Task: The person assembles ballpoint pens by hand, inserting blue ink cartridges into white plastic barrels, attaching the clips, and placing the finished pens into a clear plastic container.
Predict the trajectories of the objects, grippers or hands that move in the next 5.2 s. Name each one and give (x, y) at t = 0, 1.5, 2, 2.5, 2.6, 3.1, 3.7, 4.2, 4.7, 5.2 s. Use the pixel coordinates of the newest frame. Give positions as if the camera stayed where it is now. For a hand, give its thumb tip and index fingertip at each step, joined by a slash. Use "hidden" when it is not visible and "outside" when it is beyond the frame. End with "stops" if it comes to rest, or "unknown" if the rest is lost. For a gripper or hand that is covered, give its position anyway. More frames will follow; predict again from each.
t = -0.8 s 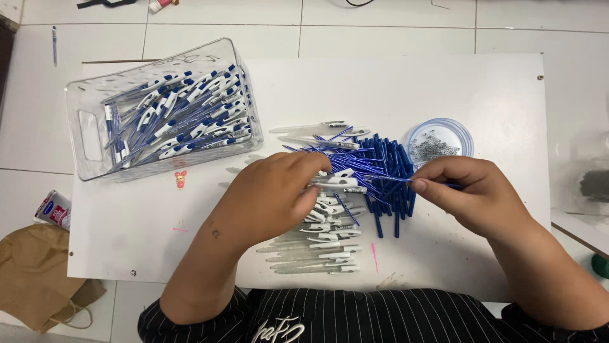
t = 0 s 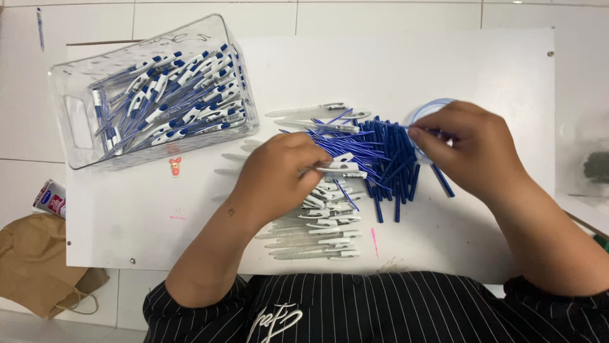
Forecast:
assembled pen with white clip: hidden hidden hidden hidden hidden hidden (181, 125) (202, 141) (275, 158) (347, 214)
left hand: (316, 171)/(328, 167) (333, 176)/(336, 157) (216, 97)/(204, 96) (210, 105)/(195, 140) (208, 104)/(194, 136) (215, 104)/(193, 97) (274, 184)/(257, 108) (320, 242)/(334, 165) (339, 302)/(387, 236) (384, 280)/(405, 250)
right hand: (417, 131)/(416, 123) (449, 133)/(446, 124) (444, 128)/(446, 125) (446, 126)/(450, 129) (447, 125)/(452, 129) (455, 123)/(458, 129) (430, 142)/(431, 142) (432, 143)/(433, 141) (369, 224)/(356, 197) (412, 249)/(384, 216)

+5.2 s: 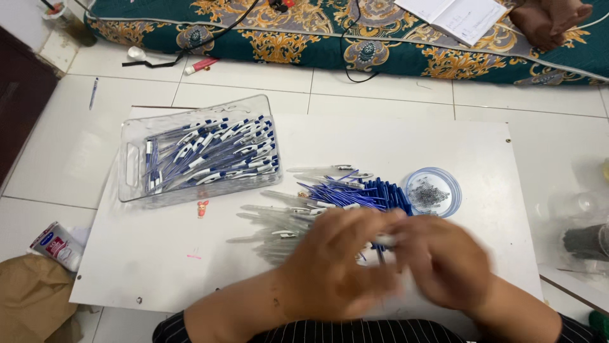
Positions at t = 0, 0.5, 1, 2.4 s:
assembled pen with white clip: (366, 239) (377, 231) (360, 223) (327, 215)
left hand: (401, 294)/(419, 259) (374, 227)/(380, 217) (351, 220)/(367, 210) (334, 225)/(370, 221)
right hand: (422, 272)/(395, 249) (420, 234)/(418, 227) (430, 238)/(420, 222) (445, 222)/(436, 214)

